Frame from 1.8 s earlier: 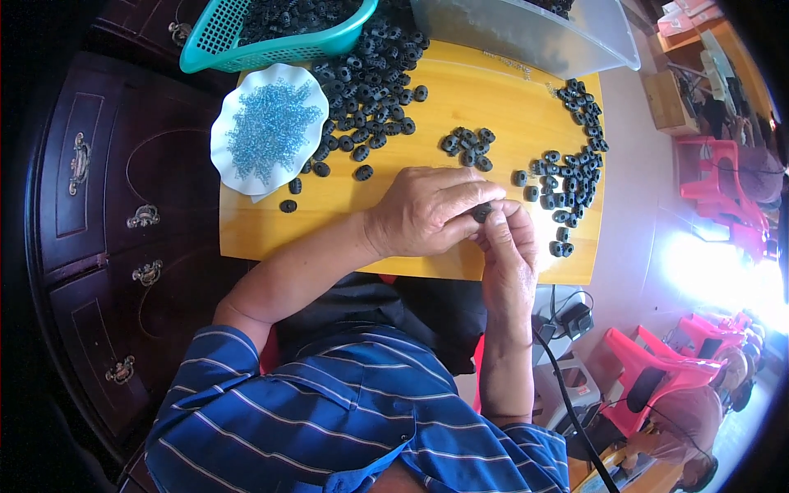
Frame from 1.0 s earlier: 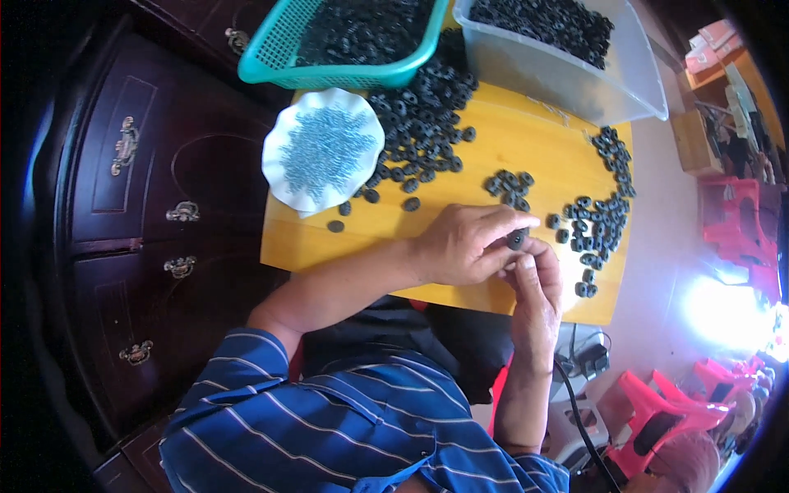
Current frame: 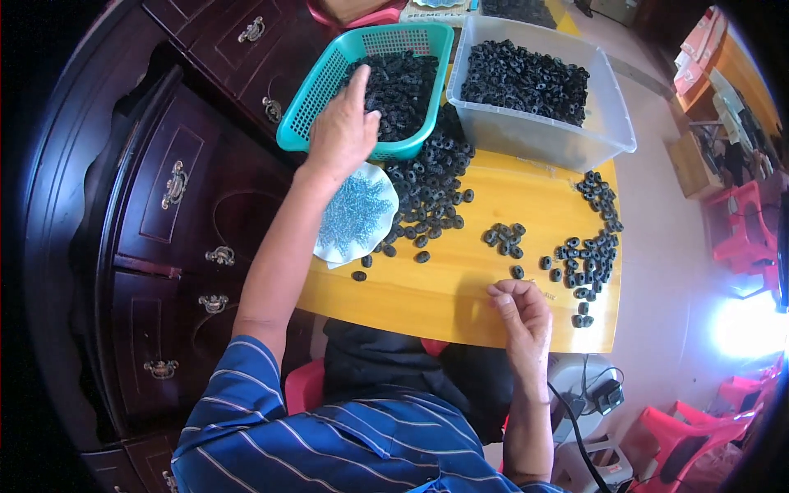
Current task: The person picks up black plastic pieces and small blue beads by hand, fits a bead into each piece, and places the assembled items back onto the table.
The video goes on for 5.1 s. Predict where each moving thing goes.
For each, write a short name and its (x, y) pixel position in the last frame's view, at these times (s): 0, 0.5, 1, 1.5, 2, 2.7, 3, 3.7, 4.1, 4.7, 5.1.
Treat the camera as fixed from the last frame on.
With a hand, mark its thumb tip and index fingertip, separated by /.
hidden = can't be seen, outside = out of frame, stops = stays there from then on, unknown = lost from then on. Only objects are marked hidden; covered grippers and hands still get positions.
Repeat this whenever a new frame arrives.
black oval plastic cord lock: hidden hidden hidden hidden hidden hidden (504, 252) (500, 253) (499, 252) (516, 274) (523, 283)
left hand: (377, 113)/(368, 73) (492, 243)/(495, 237) (500, 240)/(503, 232) (498, 237)/(492, 232) (503, 249)/(504, 242) (505, 258)/(508, 253) (503, 259)/(510, 247) (499, 259)/(503, 248) (499, 255)/(498, 249) (512, 273)/(513, 270) (519, 283)/(525, 278)
right hand: (502, 296)/(500, 288) (497, 297)/(493, 297) (489, 303)/(488, 302) (484, 306)/(485, 302) (486, 307)/(487, 303) (485, 305)/(487, 300) (483, 305)/(485, 300) (481, 304)/(482, 299) (489, 301)/(490, 297) (531, 287)/(510, 285) (534, 284)/(520, 278)

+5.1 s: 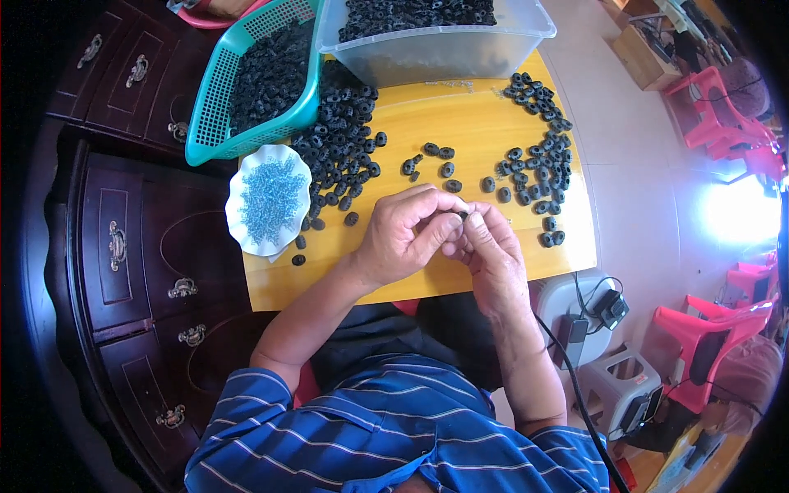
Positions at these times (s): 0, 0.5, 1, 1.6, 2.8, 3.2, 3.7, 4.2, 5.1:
black oval plastic cord lock: (462, 216) (470, 223) (474, 224) (546, 206) (510, 206) (506, 205) (499, 206) (493, 210) (481, 217)
left hand: (457, 217)/(462, 209) (466, 223)/(482, 206) (473, 225)/(483, 211) (472, 230)/(469, 226) (477, 209)/(473, 203) (474, 203)/(475, 203) (475, 207)/(474, 205) (474, 211)/(473, 207) (463, 220)/(462, 213)
right hand: (477, 214)/(459, 211) (483, 216)/(471, 208) (487, 218)/(479, 209) (558, 212)/(546, 190) (519, 209)/(514, 194) (510, 209)/(511, 197) (499, 211)/(504, 200) (494, 213)/(500, 202) (479, 223)/(483, 212)

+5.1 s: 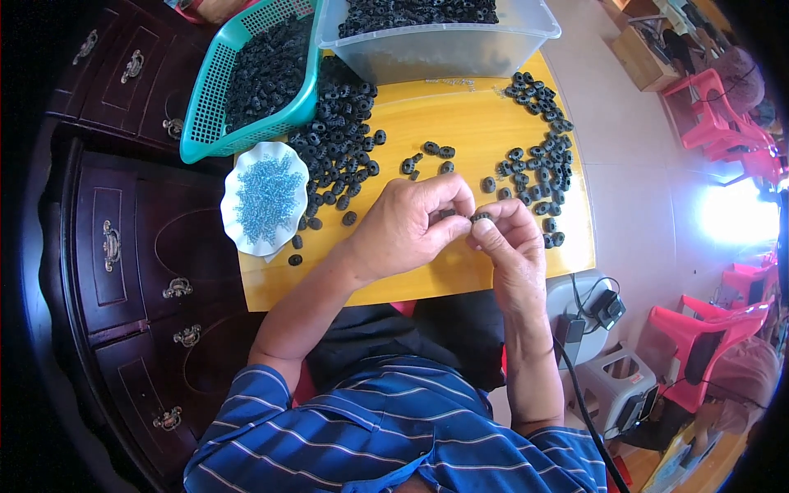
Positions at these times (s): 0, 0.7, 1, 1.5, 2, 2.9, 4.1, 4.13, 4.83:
black oval plastic cord lock: (482, 218) (468, 227) (473, 223) (479, 218) stops
small black plastic plunger: hidden hidden hidden hidden hidden (452, 201) (459, 212) (459, 213) (464, 217)
left hand: (464, 221)/(463, 214) (456, 223)/(455, 217) (463, 222)/(460, 221) (469, 220)/(462, 215) (457, 207)/(451, 212) (444, 202)/(450, 184) (449, 209)/(454, 210) (449, 209)/(455, 211) (453, 214)/(455, 218)
right hand: (480, 224)/(484, 213) (461, 236)/(468, 225) (468, 231)/(472, 219) (485, 222)/(479, 211) (490, 217)/(482, 209) (485, 218)/(479, 209) stops

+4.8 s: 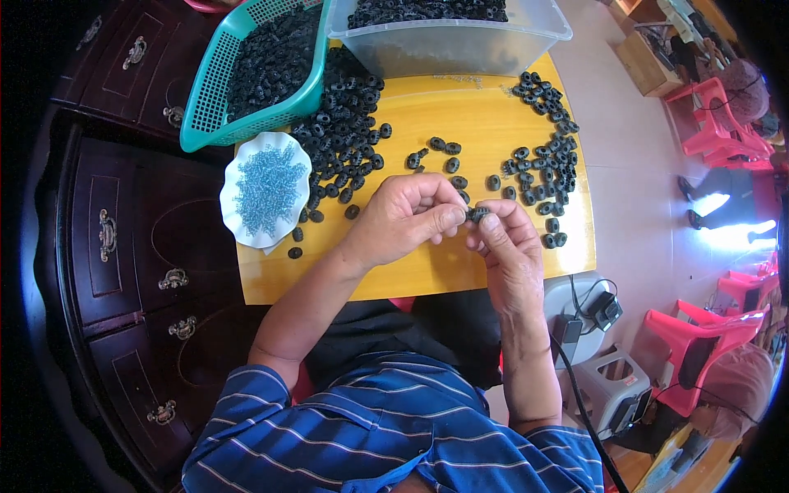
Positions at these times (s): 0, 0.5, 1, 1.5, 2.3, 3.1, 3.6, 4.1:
black oval plastic cord lock: (481, 214) (480, 214) (478, 215) (473, 216) (473, 229) (457, 232) (456, 231) (451, 229)
left hand: (459, 211)/(461, 215) (462, 210)/(466, 212) (462, 209)/(466, 212) (460, 213)/(455, 220) (470, 252)/(475, 214) (461, 258)/(475, 227) (463, 253)/(470, 227) (462, 251)/(467, 225)
right hand: (488, 217)/(480, 207) (490, 215)/(480, 207) (489, 216)/(479, 208) (475, 222)/(477, 214) (483, 230)/(478, 208) (466, 234)/(469, 209) (475, 224)/(465, 207) (486, 218)/(466, 206)

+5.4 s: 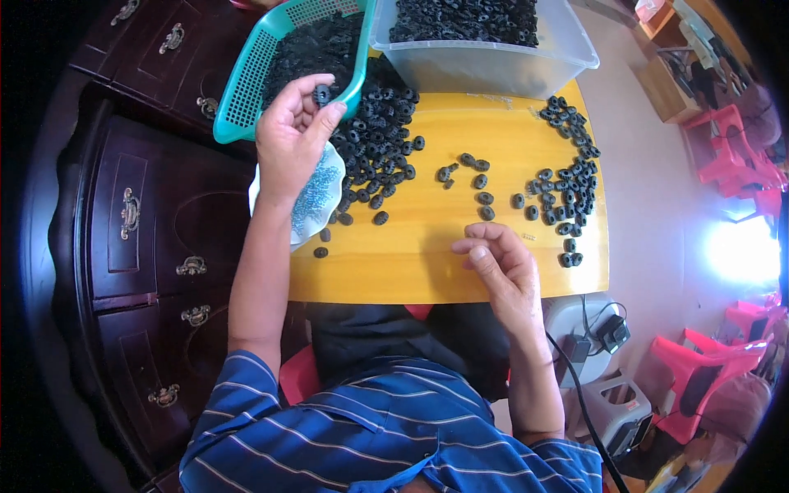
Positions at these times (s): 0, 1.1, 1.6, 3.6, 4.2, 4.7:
left hand: (341, 106)/(335, 80) (311, 74)/(309, 55) (415, 213)/(419, 207) (428, 249)/(427, 244) (433, 234)/(432, 229) (472, 231)/(474, 217)

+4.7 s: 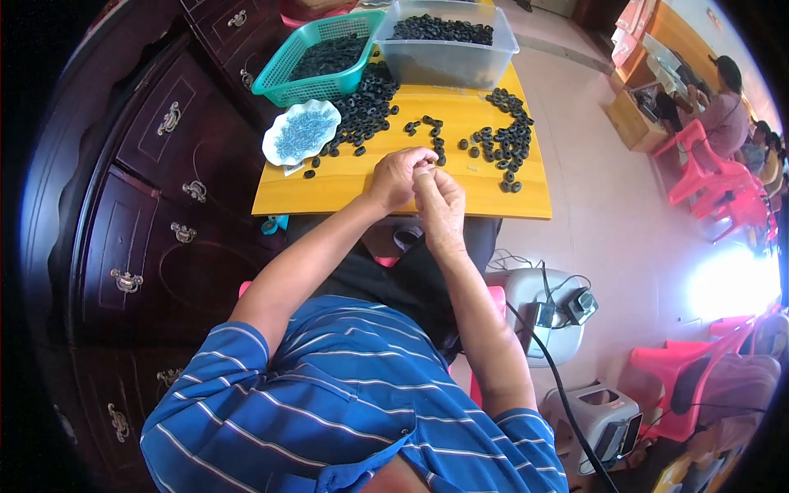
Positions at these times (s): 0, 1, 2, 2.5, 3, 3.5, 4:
black oval plastic cord lock: hidden hidden (455, 165) (466, 157) (443, 161) (428, 166) (426, 167)
left hand: (428, 167)/(430, 158) (429, 168)/(426, 160) (441, 161)/(444, 157) (468, 162)/(463, 169) (421, 161)/(424, 163) (415, 160)/(418, 158) (408, 162)/(410, 161)
right hand: (421, 169)/(417, 194) (392, 181)/(397, 196) (462, 164)/(456, 164) (471, 160)/(467, 150) (448, 164)/(443, 152) (433, 167)/(427, 159) (427, 169)/(422, 165)

